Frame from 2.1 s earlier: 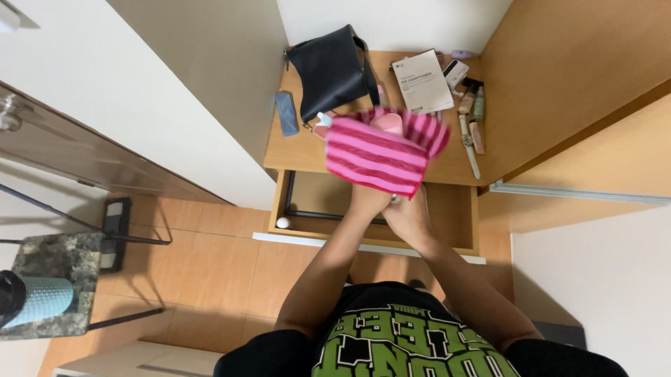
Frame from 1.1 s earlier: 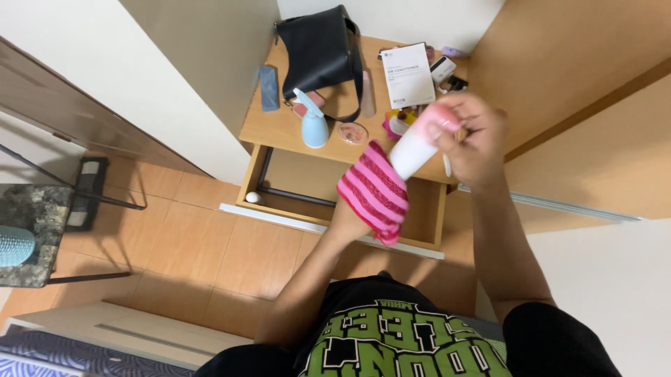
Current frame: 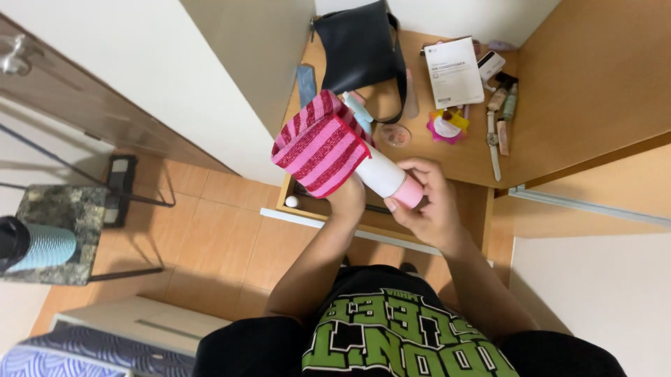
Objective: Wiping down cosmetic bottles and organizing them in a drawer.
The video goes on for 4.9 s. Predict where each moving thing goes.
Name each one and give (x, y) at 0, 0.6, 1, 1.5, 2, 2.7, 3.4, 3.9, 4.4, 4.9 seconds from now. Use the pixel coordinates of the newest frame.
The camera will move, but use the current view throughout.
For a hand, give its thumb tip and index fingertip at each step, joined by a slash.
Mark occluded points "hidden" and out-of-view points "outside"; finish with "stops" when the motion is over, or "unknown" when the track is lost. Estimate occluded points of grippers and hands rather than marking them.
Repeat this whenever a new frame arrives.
pink striped cloth: (320, 145) (342, 178) (336, 188) (337, 204) (296, 150) (314, 156) (329, 169) (368, 196) (367, 138) (336, 141)
white bottle with pink cap: (384, 176) (348, 163) (329, 150) (345, 156) (346, 174) (360, 188) (372, 200) (377, 190) (382, 179) (350, 179)
left hand: (347, 157)/(350, 151) (341, 157)/(342, 146) (373, 192)/(357, 175) (365, 200)/(354, 174) (302, 150)/(317, 143) (308, 149)/(317, 136) (347, 177)/(330, 163) (365, 177)/(358, 150) (383, 155)/(375, 139) (345, 158)/(344, 143)
right hand: (388, 198)/(404, 163) (392, 181)/(375, 177) (371, 206)/(366, 192) (336, 191)/(333, 139) (321, 186)/(348, 166) (341, 208)/(329, 212) (374, 234)/(365, 221) (380, 222)/(358, 210) (363, 201)/(362, 187) (395, 159)/(397, 161)

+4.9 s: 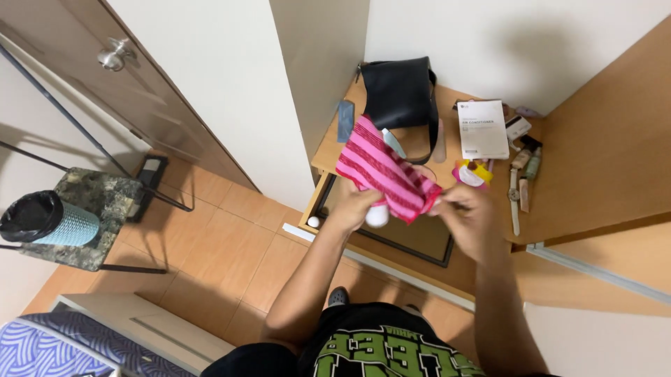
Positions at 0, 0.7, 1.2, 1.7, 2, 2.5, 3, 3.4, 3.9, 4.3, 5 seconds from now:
pink striped cloth: (384, 173) (393, 224) (305, 224) (302, 236) (297, 230) (303, 223) (352, 224) (400, 223) (416, 223) (414, 221) (409, 222)
white bottle with pink cap: (377, 212) (425, 184) (350, 202) (323, 214) (316, 212) (321, 219) stops
white air conditioner manual: (483, 130) (483, 130) (483, 130) (483, 130) (483, 130) (483, 130) (483, 130) (483, 130) (483, 130) (528, 82) (464, 125)
left hand: (388, 190)/(389, 176) (408, 235)/(414, 213) (308, 225)/(309, 218) (307, 238)/(307, 229) (302, 232)/(304, 227) (306, 229)/(312, 222) (351, 226)/(355, 224) (394, 224)/(397, 224) (411, 223)/(412, 224) (407, 221)/(408, 222) (404, 225)/(404, 222)
right hand: (436, 202)/(436, 204) (412, 165)/(415, 166) (346, 203)/(358, 190) (323, 212)/(333, 204) (322, 211)/(328, 203) (324, 217)/(331, 213) (377, 215)/(380, 210) (473, 214)/(478, 208) (488, 156)/(501, 157) (474, 150)/(476, 148) (468, 165)/(478, 156)

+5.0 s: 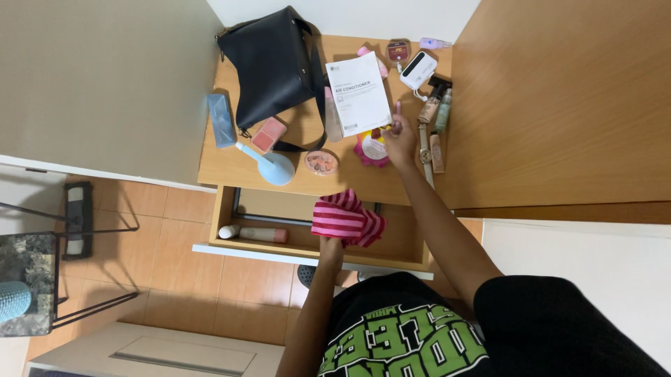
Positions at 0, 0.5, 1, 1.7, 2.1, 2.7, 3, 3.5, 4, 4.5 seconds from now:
pink striped cloth: (346, 219) (313, 241) (334, 237) (323, 207) (301, 233) (271, 269) (207, 314) (202, 267) (182, 302) (206, 321)
clear bottle with pink cap: (331, 115) (331, 115) (331, 115) (334, 102) (376, 140) (295, 308) (256, 336) (230, 293) (209, 318) (213, 330)
wooden drawer: (319, 230) (319, 230) (319, 230) (319, 230) (319, 230) (319, 230) (319, 230) (325, 220) (310, 226) (276, 252)
left hand: (340, 227)/(341, 219) (324, 259)/(323, 237) (307, 277)/(316, 258) (264, 203)/(291, 172) (256, 224)/(286, 196) (257, 253)/(270, 242) (217, 280)/(236, 289) (182, 263)/(202, 243) (158, 301)/(171, 279) (169, 336)/(191, 307)
right hand: (383, 132)/(390, 117) (409, 163)/(418, 150) (386, 84)/(387, 76) (330, 123)/(338, 117) (374, 168)/(370, 151) (281, 315)/(283, 311) (267, 328)/(269, 326) (303, 239)/(316, 228) (309, 270)/(321, 256) (298, 292)/(304, 277)

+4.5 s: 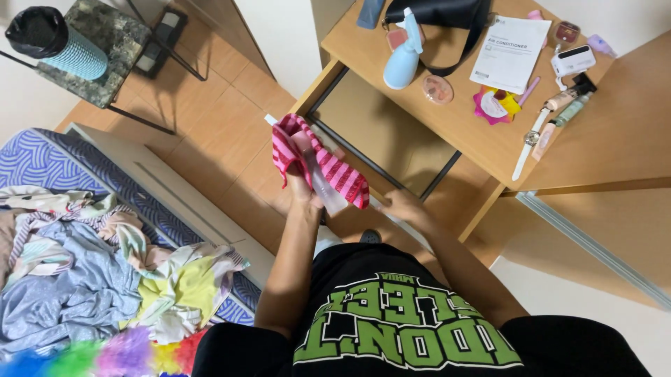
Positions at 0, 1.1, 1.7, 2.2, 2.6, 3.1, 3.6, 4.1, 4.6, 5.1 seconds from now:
pink striped cloth: (320, 163) (421, 167) (393, 89) (405, 100) (407, 128) (404, 121) (427, 165) (412, 189) (393, 190) (410, 161)
clear bottle with pink cap: (318, 176) (394, 183) (433, 147) (427, 163) (428, 181) (471, 146) (455, 138) (448, 173) (451, 176) (450, 154)
wooden drawer: (393, 157) (408, 151) stops
left hand: (287, 151)/(315, 143) (436, 167)/(445, 170) (410, 93)/(414, 87) (408, 102)/(405, 91) (418, 111)/(425, 99) (400, 120)/(404, 110) (452, 162)/(451, 136) (432, 190)/(437, 170) (421, 200)/(436, 193) (416, 152)/(409, 139)
right hand: (376, 204)/(385, 197) (451, 162)/(455, 146) (417, 163)/(435, 134) (417, 181)/(439, 152) (447, 171)/(419, 174) (457, 147)/(469, 127) (442, 120)/(459, 118) (431, 163)/(449, 154) (448, 165)/(463, 149) (441, 137)/(462, 137)

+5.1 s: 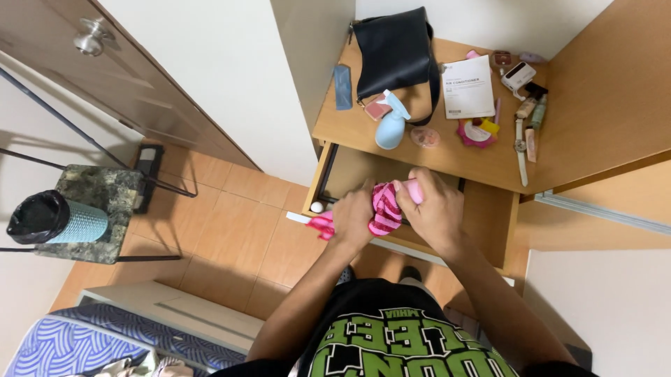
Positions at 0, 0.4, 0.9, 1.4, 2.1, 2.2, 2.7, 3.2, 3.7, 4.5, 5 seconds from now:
pink striped cloth: (382, 209) (415, 215) (376, 176) (406, 219) (322, 178) (330, 174) (331, 219) (295, 230) (288, 226) (299, 222) (309, 221)
white bottle with pink cap: (317, 213) (317, 213) (317, 213) (317, 213) (317, 213) (317, 213) (317, 213) (317, 213) (317, 213) (340, 196) (332, 180)
clear bottle with pink cap: (409, 193) (441, 180) (408, 188) (400, 250) (370, 207) (372, 206) (334, 173) (314, 168) (317, 173) stops
left hand: (383, 200)/(373, 193) (420, 218)/(420, 206) (395, 172)/(394, 164) (417, 229)/(421, 227) (330, 181)/(337, 183) (342, 177)/(347, 175) (337, 216)/(338, 216) (301, 229)/(307, 230) (295, 221)/(301, 224) (305, 218)/(309, 219) (317, 219)/(320, 221)
right hand: (395, 183)/(411, 177) (434, 166)/(431, 167) (409, 201)/(428, 186) (403, 197)/(403, 199) (374, 212)/(370, 216) (381, 200)/(369, 217) (335, 177)/(337, 193) (306, 174)/(319, 178) (317, 200)/(325, 193) (340, 185)/(342, 184) (329, 169)/(338, 162)

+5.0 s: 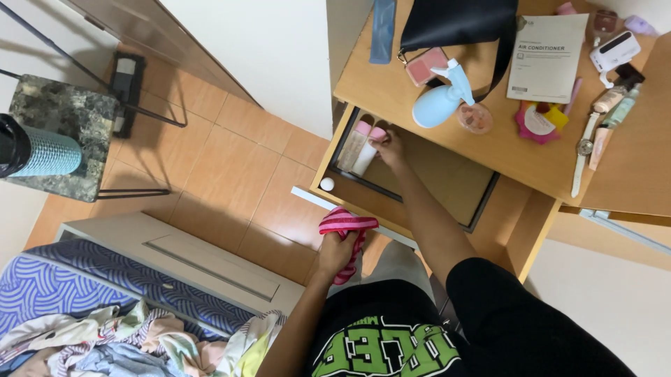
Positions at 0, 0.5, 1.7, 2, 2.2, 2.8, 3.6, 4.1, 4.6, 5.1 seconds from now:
pink striped cloth: (348, 228) (350, 228) (375, 206) (471, 232) (542, 265) (606, 265) (616, 271) (572, 233) (551, 226) (605, 246)
white bottle with pink cap: (368, 151) (367, 148) (385, 161) stops
round peach makeup compact: (474, 117) (474, 117) (474, 117) (474, 117) (474, 117) (474, 117) (474, 117) (500, 144) (532, 188) (565, 246)
left hand: (357, 229)/(360, 230) (359, 228)/(363, 228) (394, 229)/(383, 222) (461, 242)/(460, 206) (515, 261)/(519, 224) (518, 238)/(516, 220) (528, 188)/(526, 175) (500, 158)/(514, 137) (542, 202)/(539, 172) (590, 269)/(593, 242)
right hand: (369, 142)/(380, 132) (364, 146)/(379, 132) (402, 189)/(398, 187) (505, 227)/(499, 228) (600, 270)/(576, 263) (632, 256)/(594, 229) (645, 298)/(623, 261) (604, 242)/(591, 224) (566, 227)/(558, 213) (577, 242)/(571, 229)

